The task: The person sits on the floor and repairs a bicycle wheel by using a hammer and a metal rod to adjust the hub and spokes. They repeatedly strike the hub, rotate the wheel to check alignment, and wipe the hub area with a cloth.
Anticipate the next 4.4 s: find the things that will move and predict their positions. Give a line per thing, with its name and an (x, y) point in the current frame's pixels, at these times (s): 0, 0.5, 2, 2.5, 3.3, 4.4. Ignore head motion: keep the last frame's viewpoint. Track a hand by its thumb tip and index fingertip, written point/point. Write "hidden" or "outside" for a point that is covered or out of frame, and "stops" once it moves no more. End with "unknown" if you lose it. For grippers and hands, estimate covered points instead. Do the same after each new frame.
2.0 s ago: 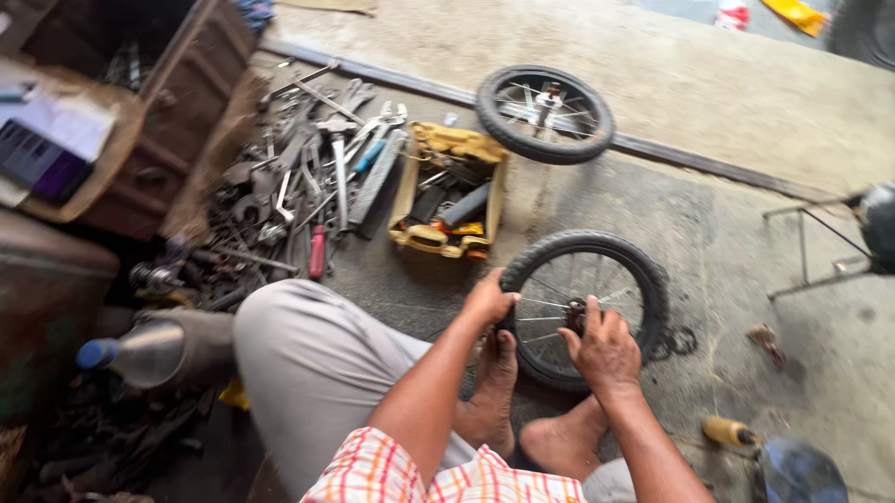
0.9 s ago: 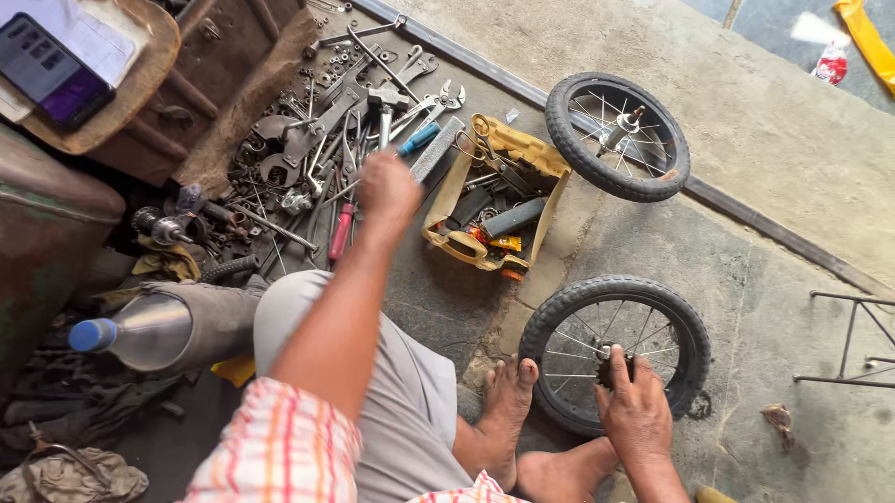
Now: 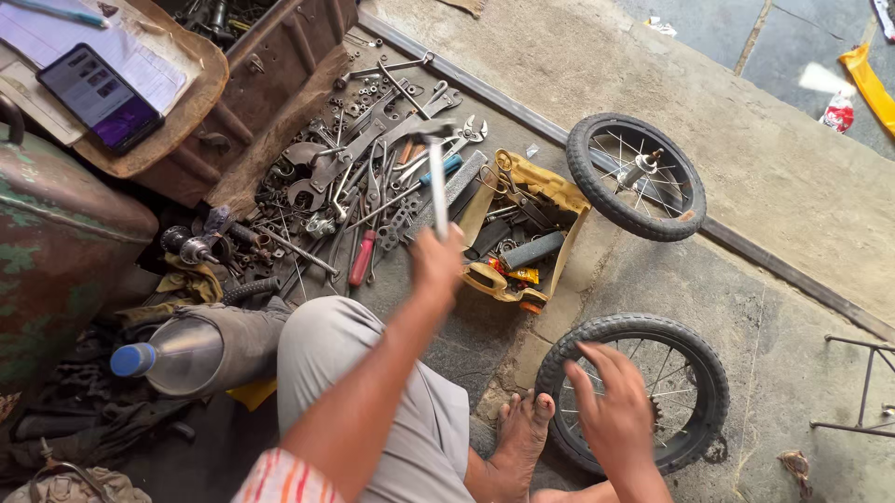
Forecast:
steel hammer: (436, 179) (509, 354) (493, 340) (493, 336) (492, 330) outside
yellow-handled metal punch rod: hidden hidden hidden hidden (486, 154) (730, 426)
left hand: (454, 230)/(446, 245) (428, 259)/(410, 260) (422, 177)/(415, 162) (365, 174)/(359, 177) (496, 155)/(491, 153) (734, 449)/(734, 444)
right hand: (571, 368)/(584, 346) (514, 392)/(518, 357) (507, 390)/(501, 332) (507, 390)/(500, 331) (498, 376)/(496, 324) outside

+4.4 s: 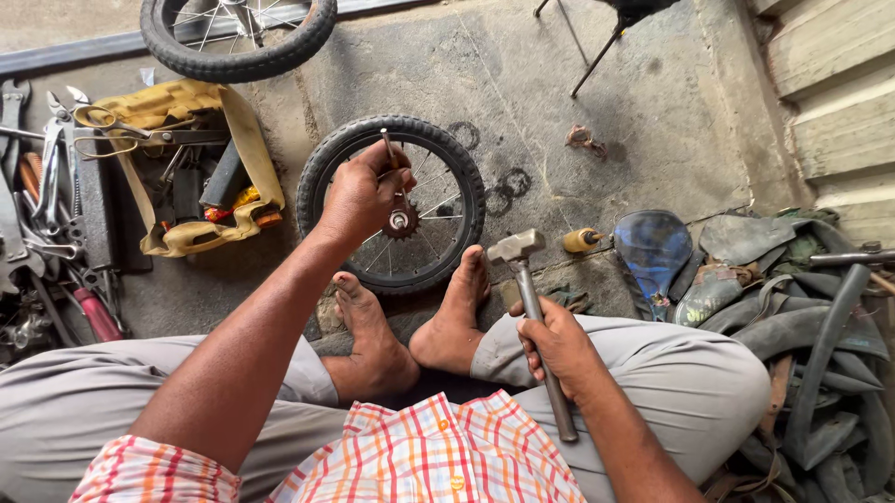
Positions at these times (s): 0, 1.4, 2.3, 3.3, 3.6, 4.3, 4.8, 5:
steel hammer: (533, 307) (517, 217) (555, 122) (652, 44) (518, 192) (509, 133) (537, 148) (560, 164)
yellow-handled metal punch rod: (390, 156) (437, 173) (433, 177) (435, 184) (425, 180) (428, 177) (439, 196) (419, 192)
left hand: (407, 171)/(407, 166) (435, 195)/(431, 181) (434, 197)/(432, 180) (431, 205)/(431, 186) (426, 201)/(425, 182) (429, 199)/(434, 175) (422, 211)/(432, 195) (407, 209)/(411, 196)
right hand: (521, 324)/(513, 313) (512, 240)/(523, 208) (540, 169)/(548, 143) (591, 109)/(595, 88) (519, 217)/(530, 196) (511, 161)/(523, 139) (532, 173)/(552, 147) (548, 179)/(559, 181)

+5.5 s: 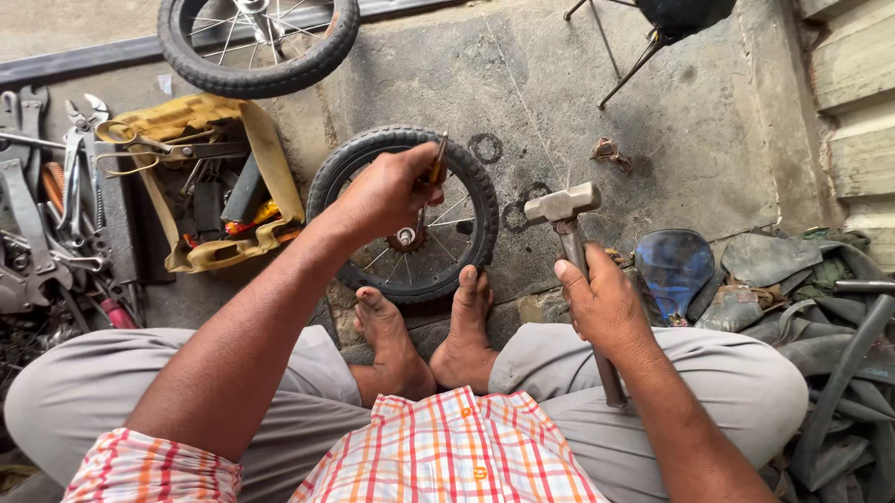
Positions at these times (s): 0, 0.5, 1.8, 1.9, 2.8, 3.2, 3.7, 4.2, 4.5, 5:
small bicycle wheel with sprocket: (403, 215) (403, 215) (403, 215) (403, 215) (403, 215) (403, 215) (390, 200) (396, 193) (393, 197) (399, 219)
steel hammer: (578, 263) (561, 283) (566, 305) (533, 304) (544, 270) (529, 263) stops
yellow-handled metal punch rod: (436, 165) (463, 221) (485, 255) (486, 252) (381, 232) (360, 223) (384, 237) (296, 205) (306, 201) (324, 197)
left hand: (439, 190)/(436, 177) (455, 236)/(457, 225) (469, 253)/(480, 252) (472, 254)/(480, 253) (396, 249)/(386, 245) (383, 224)/(384, 218) (394, 245)/(399, 246) (324, 209)/(295, 200) (335, 206)/(317, 203) (346, 201)/(324, 185)
right hand: (559, 263)/(572, 279) (542, 284)/(547, 291) (550, 304)/(547, 316) (517, 311)/(522, 317) (535, 267)/(557, 260) (460, 248)/(470, 225) (411, 220)/(410, 193) (390, 226)/(394, 188) (400, 276)/(401, 269) (410, 245)/(414, 201)

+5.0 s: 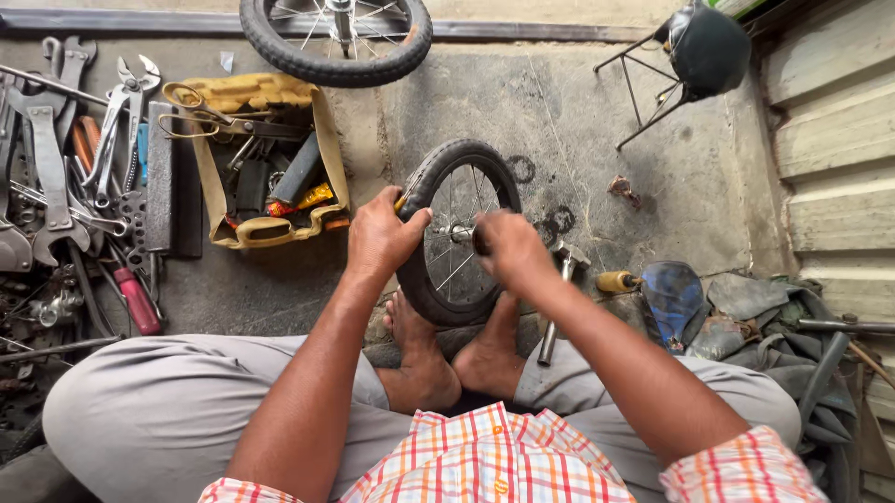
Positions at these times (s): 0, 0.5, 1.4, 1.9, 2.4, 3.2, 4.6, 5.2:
yellow-handled metal punch rod: (400, 204) (391, 204) (383, 196) stops
left hand: (425, 211)/(398, 192) (418, 209)/(390, 191) (408, 205)/(383, 188) (409, 205)/(382, 186) (408, 205)/(383, 186) (407, 206)/(381, 188) (410, 201)/(385, 180) (411, 202)/(387, 182)
right hand: (474, 259)/(483, 217) (472, 272)/(473, 235) (462, 242)/(493, 214) (463, 251)/(471, 207) (474, 263)/(471, 209) (461, 258)/(481, 204) (458, 243)/(483, 193) (472, 260)/(464, 209)

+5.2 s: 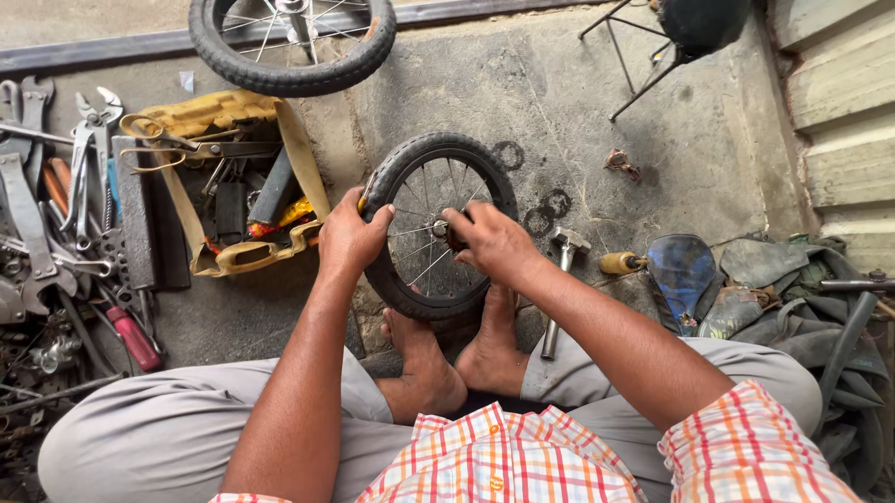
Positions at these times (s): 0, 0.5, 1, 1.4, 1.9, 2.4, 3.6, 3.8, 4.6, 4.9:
yellow-handled metal punch rod: (362, 201) (425, 208) (431, 216) (427, 207) (422, 214) (360, 198) (428, 215) (428, 211) (438, 214) (430, 218)
left hand: (390, 210)/(366, 192) (433, 220)/(414, 198) (452, 223)/(440, 214) (451, 208)/(425, 227) (446, 207)/(426, 235) (384, 196)/(391, 199) (447, 221)/(435, 221) (451, 215)/(432, 228) (462, 254)/(433, 227) (450, 249)/(432, 223)
right hand: (459, 261)/(444, 212) (486, 223)/(486, 200) (473, 239)/(460, 220) (451, 260)/(455, 237) (441, 268)/(453, 222) (463, 246)/(451, 204) (471, 245)/(466, 219) (461, 260)/(465, 238) (450, 213)/(455, 230) (470, 221)/(465, 231)

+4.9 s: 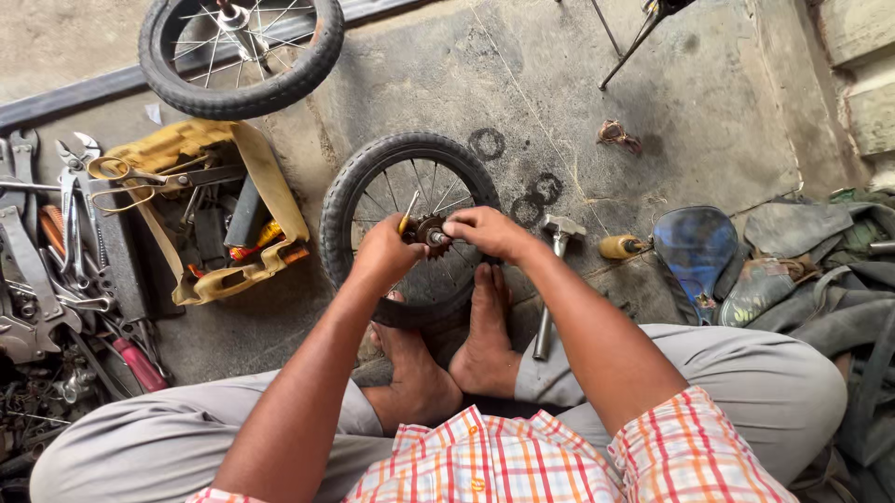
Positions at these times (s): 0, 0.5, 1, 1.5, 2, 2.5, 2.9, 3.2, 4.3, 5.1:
small bicycle wheel with sprocket: (411, 229) (410, 220) (411, 224) (418, 225) (416, 221) (417, 222) (414, 225) (416, 226) (445, 209) (445, 211)
yellow-handled metal punch rod: (406, 219) (414, 213) (345, 211) (339, 213) (342, 208) (411, 210) (415, 207) (386, 216) (351, 183) (349, 229)
left hand: (428, 249)/(409, 224) (440, 251)/(410, 224) (366, 218)/(372, 208) (360, 216)/(373, 214) (360, 214)/(373, 211) (428, 239)/(414, 218) (432, 244)/(411, 221) (410, 226)/(390, 200) (379, 200)/(361, 181) (381, 240)/(355, 216)
right hand: (445, 219)/(447, 228) (435, 214)/(448, 229) (417, 246)/(443, 203) (427, 244)/(447, 198) (424, 250)/(407, 218) (458, 225)/(455, 220) (450, 219)/(442, 234) (443, 199)/(472, 219) (445, 187)/(472, 174) (435, 245)/(445, 210)

